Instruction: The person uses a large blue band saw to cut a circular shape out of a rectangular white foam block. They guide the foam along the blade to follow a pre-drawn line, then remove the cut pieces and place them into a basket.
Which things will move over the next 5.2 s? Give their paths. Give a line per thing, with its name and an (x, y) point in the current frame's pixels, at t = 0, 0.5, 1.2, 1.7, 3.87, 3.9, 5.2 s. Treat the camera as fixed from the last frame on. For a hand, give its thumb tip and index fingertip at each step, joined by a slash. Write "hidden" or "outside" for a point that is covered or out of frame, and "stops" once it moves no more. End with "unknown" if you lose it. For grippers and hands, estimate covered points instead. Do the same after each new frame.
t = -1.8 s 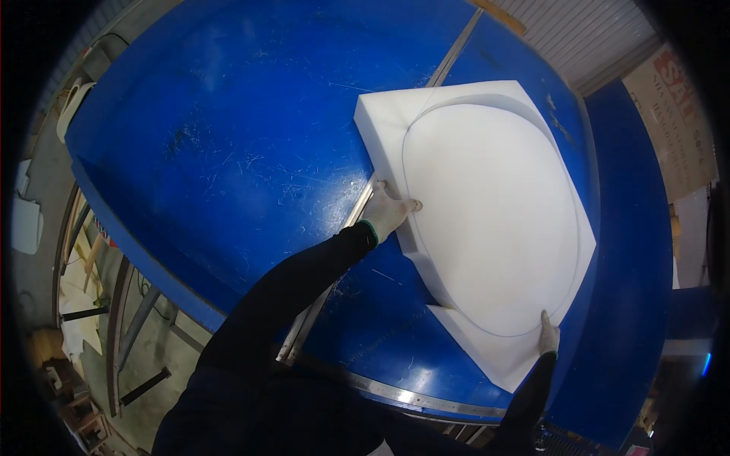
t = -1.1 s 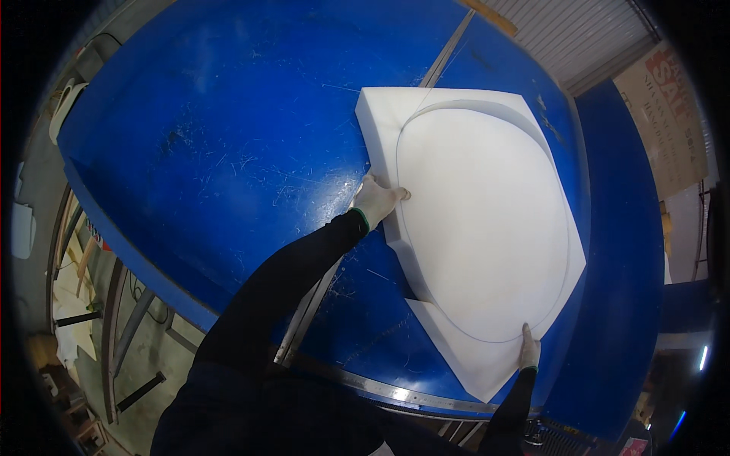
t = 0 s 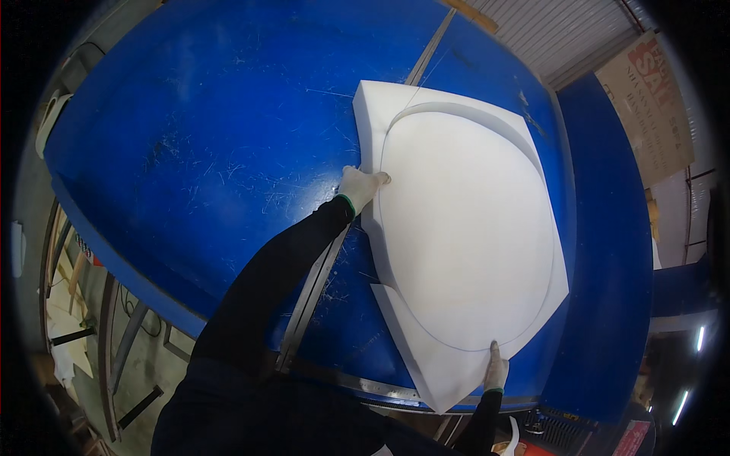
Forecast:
white foam block outer frame: (440, 373) (430, 377) (417, 376) (401, 373) (379, 350) (379, 349) (378, 341)
left hand: (384, 177)/(359, 177) (389, 186)/(356, 180) (392, 213)/(363, 190) (388, 205)/(360, 179) (389, 208)/(369, 196) (388, 206)/(369, 195) (385, 219)/(363, 196)
right hand: (496, 343)/(487, 359) (505, 349)/(491, 361) (504, 339)/(497, 338) (493, 347)/(484, 348) (479, 345)/(469, 347) (478, 345)/(468, 346) (485, 339)/(476, 338)

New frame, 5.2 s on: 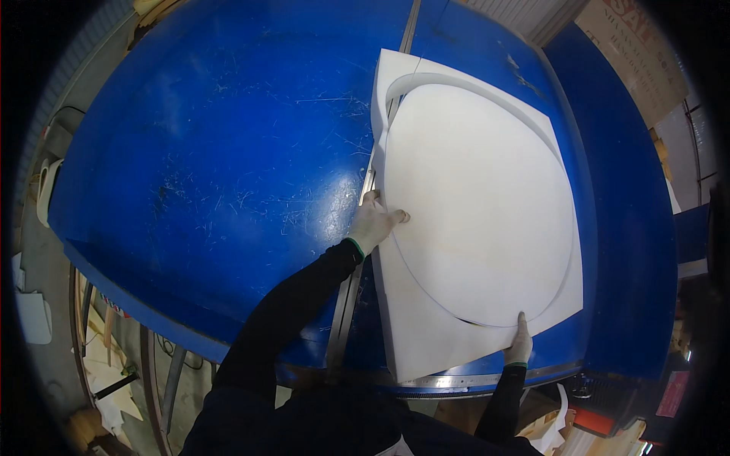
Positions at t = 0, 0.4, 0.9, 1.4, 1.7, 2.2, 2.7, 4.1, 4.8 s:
round white foam disc: (478, 203) (476, 200) (477, 198) (476, 198) (474, 196) (477, 195) (487, 195) (600, 366) outside
white foam block outer frame: (420, 336) (411, 332) (405, 326) (401, 323) (397, 319) (397, 317) (426, 325) (499, 432) outside
left hand: (405, 217)/(378, 198) (403, 210)/(377, 190) (403, 203)/(378, 184) (402, 197)/(375, 185) (399, 194)/(379, 193) (404, 190)/(384, 194) (410, 190)/(388, 190) (543, 254)/(540, 252) (547, 428)/(546, 403)
right hand: (522, 315)/(512, 315) (520, 316)/(514, 311) (517, 315)/(508, 314) (514, 315)/(505, 315) (512, 314)/(503, 314) (513, 314)/(503, 314) (525, 308)/(519, 307) (510, 401)/(530, 402) outside/(537, 436)

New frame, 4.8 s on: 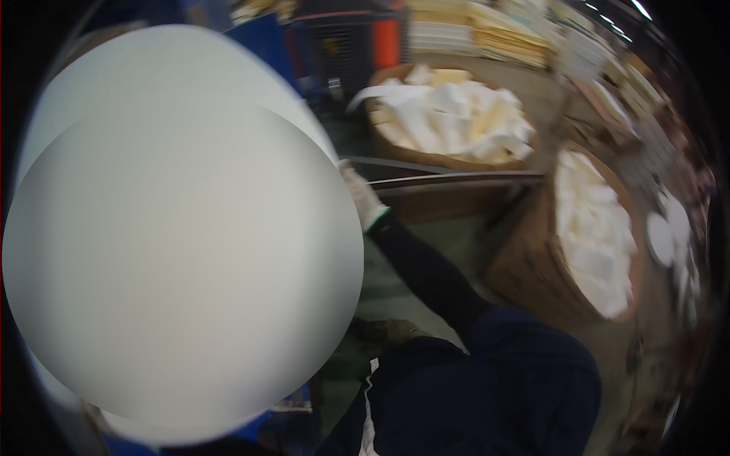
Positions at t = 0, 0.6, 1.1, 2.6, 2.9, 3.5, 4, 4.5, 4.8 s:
round white foam disc: (177, 228) (551, 199) (706, 192) hidden hidden hidden hidden hidden hidden
white foam block outer frame: (432, 198) (606, 138) (606, 138) (221, 195) (177, 270) outside outside hidden hidden
left hand: (125, 367)/(138, 343) (425, 110)/(435, 115) (636, 199)/(632, 189) (281, 442)/(274, 442) (263, 439)/(254, 440) (232, 439)/(212, 444) outside outside (248, 439)/(208, 448)
right hand: (332, 165)/(310, 173) (501, 150)/(482, 146) (677, 276)/(676, 273) (295, 278)/(260, 244) (244, 327)/(233, 294) (196, 445)/(177, 399) (269, 364)/(231, 356) (216, 443)/(213, 434) (195, 426)/(189, 414)

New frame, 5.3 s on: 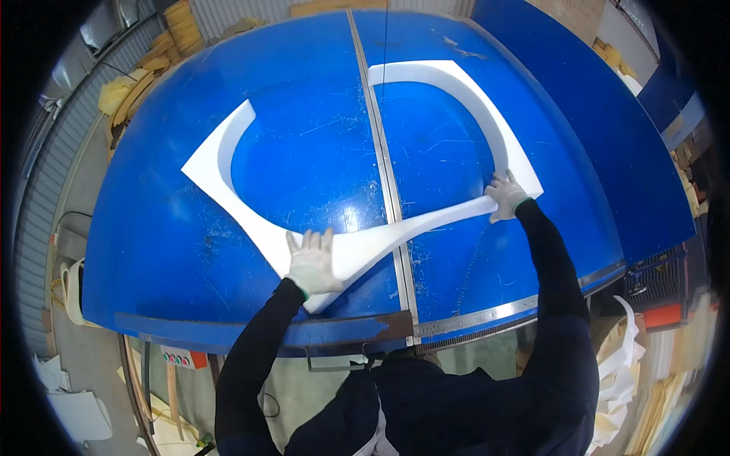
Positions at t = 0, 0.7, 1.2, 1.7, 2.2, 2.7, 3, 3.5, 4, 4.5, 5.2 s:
white foam block outer frame: (371, 242) (357, 239) (299, 278) (265, 222) (261, 180) (237, 203) (265, 234) (262, 198) (308, 237) (360, 219) (302, 210)
foam offcut with thin tail: hidden hidden hidden hidden hidden (467, 159) (411, 232) (394, 162) (418, 194) outside hidden
left hand: (338, 284)/(323, 229) (407, 264)/(382, 210) (308, 281)/(310, 234) (314, 235)/(312, 222) (312, 173)/(302, 158) (291, 201)/(288, 180) (380, 215)/(380, 190) (329, 163)/(308, 153) (309, 246)/(293, 216) (341, 246)/(326, 211) (346, 276)/(346, 211)
right hand: (484, 221)/(485, 190) (439, 185)/(444, 180) (466, 245)/(466, 211) (445, 233)/(447, 210) (419, 142)/(422, 140) (487, 177)/(490, 165) (461, 237)/(446, 208) (424, 156)/(419, 141) (442, 226)/(451, 207) outside (431, 236)/(437, 205)

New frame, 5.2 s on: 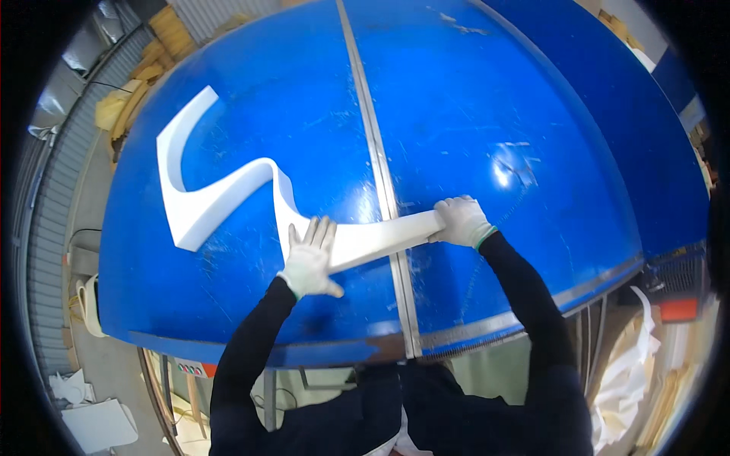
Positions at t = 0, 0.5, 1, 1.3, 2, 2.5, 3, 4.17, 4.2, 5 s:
white foam block outer frame: (291, 222) (249, 147) (287, 160) (279, 148) (184, 229) (351, 234) (417, 253) (263, 230) (269, 234) (269, 165)
white foam wedge offcut: hidden (433, 118) (427, 218) (407, 206) (405, 122) (494, 360) hidden hidden hidden hidden
long tapered foam offcut: hidden hidden hidden hidden hidden hidden hidden (444, 226) (437, 234) (428, 119)
left hand: (342, 289)/(337, 219) (318, 174)/(287, 144) (341, 222)/(323, 169) (329, 193)/(306, 163) (262, 178)/(251, 175) (335, 277)/(324, 274) (382, 273)/(385, 256) (355, 209)/(339, 193) (368, 214)/(353, 195) (283, 175)/(265, 158)
right hand: (434, 240)/(440, 204) (431, 128)/(446, 118) (447, 224)/(436, 198) (428, 202)/(420, 181) (424, 134)/(431, 117) (485, 373)/(535, 349) (562, 442)/(590, 453) (451, 209)/(449, 190) (446, 224)/(442, 204) (427, 124)/(434, 111)

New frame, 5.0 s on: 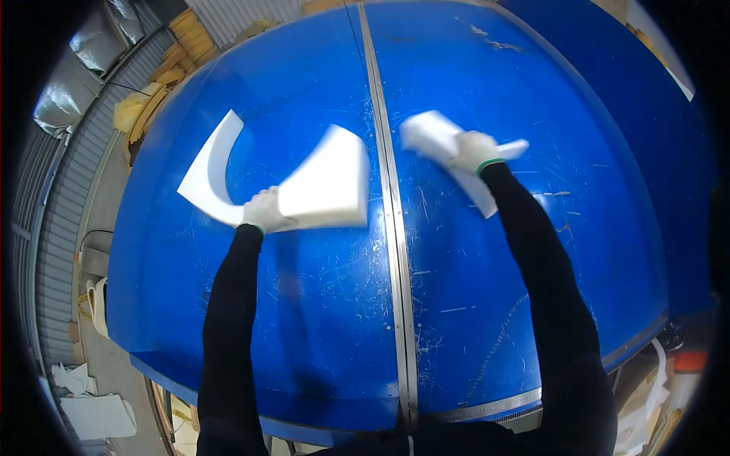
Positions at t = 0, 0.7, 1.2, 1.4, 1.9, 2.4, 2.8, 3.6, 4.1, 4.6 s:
white foam block outer frame: (274, 207) (385, 299) (397, 318) (320, 314) (305, 277) (254, 225) (305, 281) (307, 282) (315, 225) (350, 269)
long tapered foam offcut: (456, 162) outside hidden hidden hidden hidden hidden hidden hidden hidden
white foam corner offcut: hidden hidden hidden hidden hidden (460, 154) (560, 297) stops
left hand: (288, 220)/(270, 199) (338, 346)/(335, 306) (361, 361)/(368, 335) (357, 322)/(372, 292) (326, 273)/(332, 246) (288, 224)/(276, 197) (375, 281)/(368, 239) (374, 278)/(355, 252) (327, 242)/(302, 205) (399, 272)/(370, 224)
right hand: (454, 169)/(464, 152) outside outside (501, 389)/(550, 353) (453, 278)/(436, 237) (464, 173)/(486, 165) (468, 286)/(477, 214) (550, 234)/(572, 195) (424, 193)/(435, 170) (462, 242)/(454, 178)

